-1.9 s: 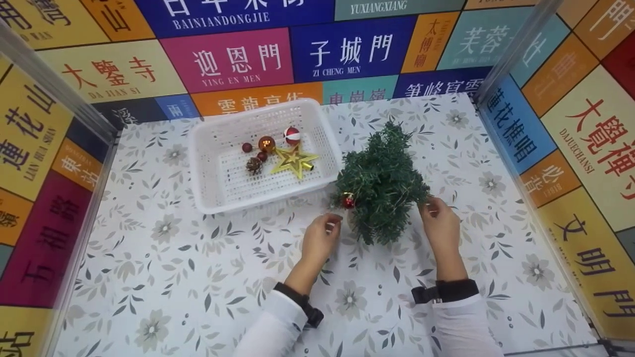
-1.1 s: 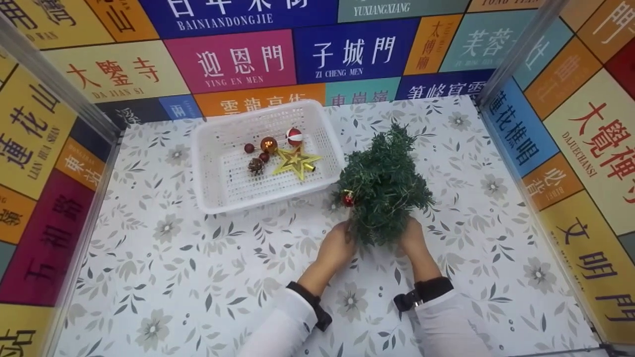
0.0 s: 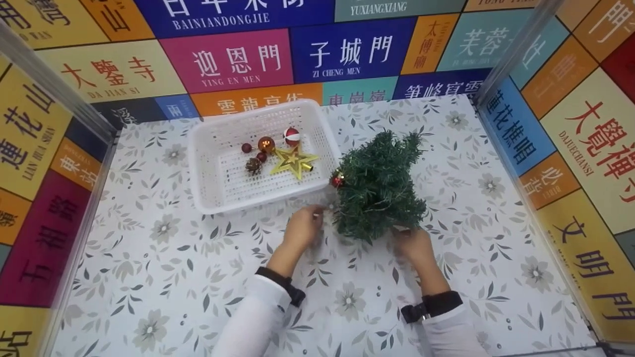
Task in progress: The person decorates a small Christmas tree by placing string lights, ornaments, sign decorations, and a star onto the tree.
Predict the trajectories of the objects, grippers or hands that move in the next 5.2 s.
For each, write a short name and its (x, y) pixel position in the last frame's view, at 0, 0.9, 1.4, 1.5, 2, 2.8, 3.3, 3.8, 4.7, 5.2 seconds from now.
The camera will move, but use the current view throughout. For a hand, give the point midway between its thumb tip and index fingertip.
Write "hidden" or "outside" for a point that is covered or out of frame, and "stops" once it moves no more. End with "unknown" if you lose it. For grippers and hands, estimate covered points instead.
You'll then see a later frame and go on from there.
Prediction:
pine cone ornament: (253, 167) hidden hidden hidden (264, 172) (262, 160) (261, 151) (290, 164) (338, 234) (342, 244)
left hand: (330, 207) (264, 160) (262, 163) (264, 164) (268, 164) (261, 169) (272, 150) (305, 158) (353, 228) (358, 237)
right hand: (401, 220) (429, 206) (427, 208) (428, 208) (429, 208) (438, 206) (445, 201) (456, 187) (399, 216) (372, 224)

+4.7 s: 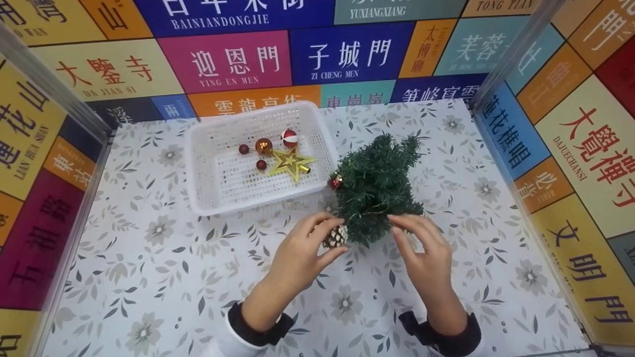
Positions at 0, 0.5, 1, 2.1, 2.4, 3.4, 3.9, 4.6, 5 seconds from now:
pine cone ornament: (336, 236) (340, 246) (340, 249) (352, 257) stops
left hand: (351, 230) (356, 240) (355, 242) (359, 244) (358, 250) (355, 233) (357, 227) (356, 229) (353, 233)
right hand: (398, 218) (370, 226) (365, 231) (360, 243) (363, 250) (367, 236) (369, 230) (370, 233) (369, 239)

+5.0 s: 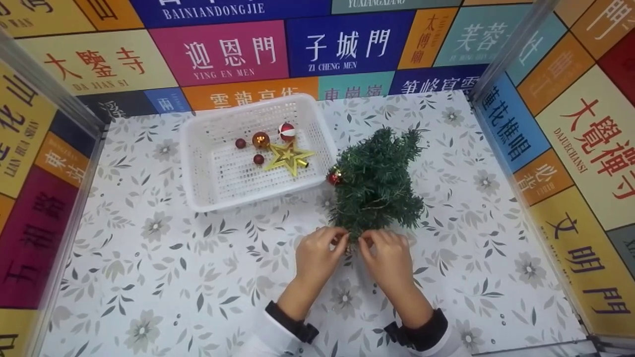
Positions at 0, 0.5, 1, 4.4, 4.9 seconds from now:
pine cone ornament: (351, 247) (350, 247) (319, 217) stops
left hand: (352, 228) (353, 229) (347, 226) (354, 233) (336, 227)

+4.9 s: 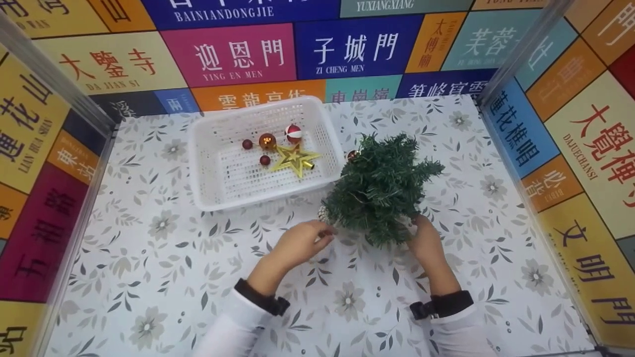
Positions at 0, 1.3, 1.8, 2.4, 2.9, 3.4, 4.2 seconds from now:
small red ball ornament: (265, 161) (265, 161) hidden hidden hidden (263, 154) (313, 187)
left hand: (341, 229) (272, 154) unknown
right hand: (415, 218) (431, 208) (431, 208) (433, 211) (433, 210) (447, 201) (449, 204)

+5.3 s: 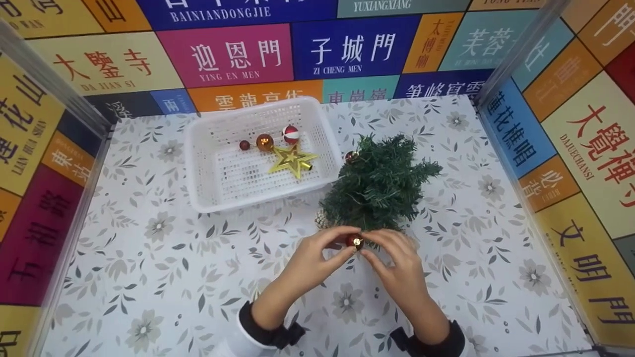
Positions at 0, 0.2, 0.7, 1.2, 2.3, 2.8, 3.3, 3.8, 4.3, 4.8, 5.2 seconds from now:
small red ball ornament: (354, 241) (353, 243) (350, 241) (352, 248) (366, 245) (372, 225) (374, 218) (373, 215) (370, 215) (369, 214) (365, 213)
left hand: (364, 235) (364, 237) (362, 235) (362, 242) (375, 228) (376, 209) (374, 200) (373, 195) (373, 195) (372, 193) (372, 198)
right hand: (368, 239) (369, 240) (380, 236) (375, 240) (379, 228) (388, 210) (392, 201) (394, 198) (394, 199) stops

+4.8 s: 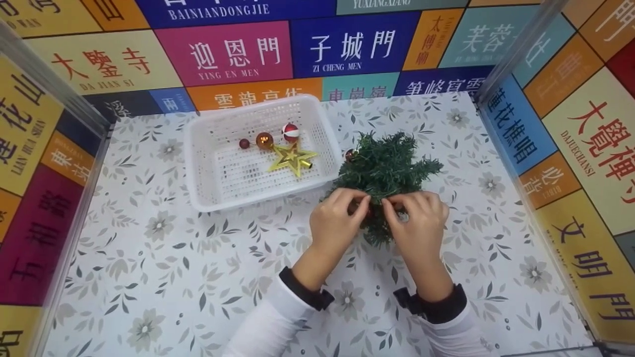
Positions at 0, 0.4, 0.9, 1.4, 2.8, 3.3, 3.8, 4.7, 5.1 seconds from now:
small red ball ornament: (369, 212) (365, 211) (360, 209) (356, 208) stops
left hand: (373, 191) (372, 196) (369, 199) (327, 193) (357, 233) (361, 233) (354, 223) (346, 223) (314, 218)
right hand: (394, 196) (392, 201) (391, 204) (425, 191) unknown

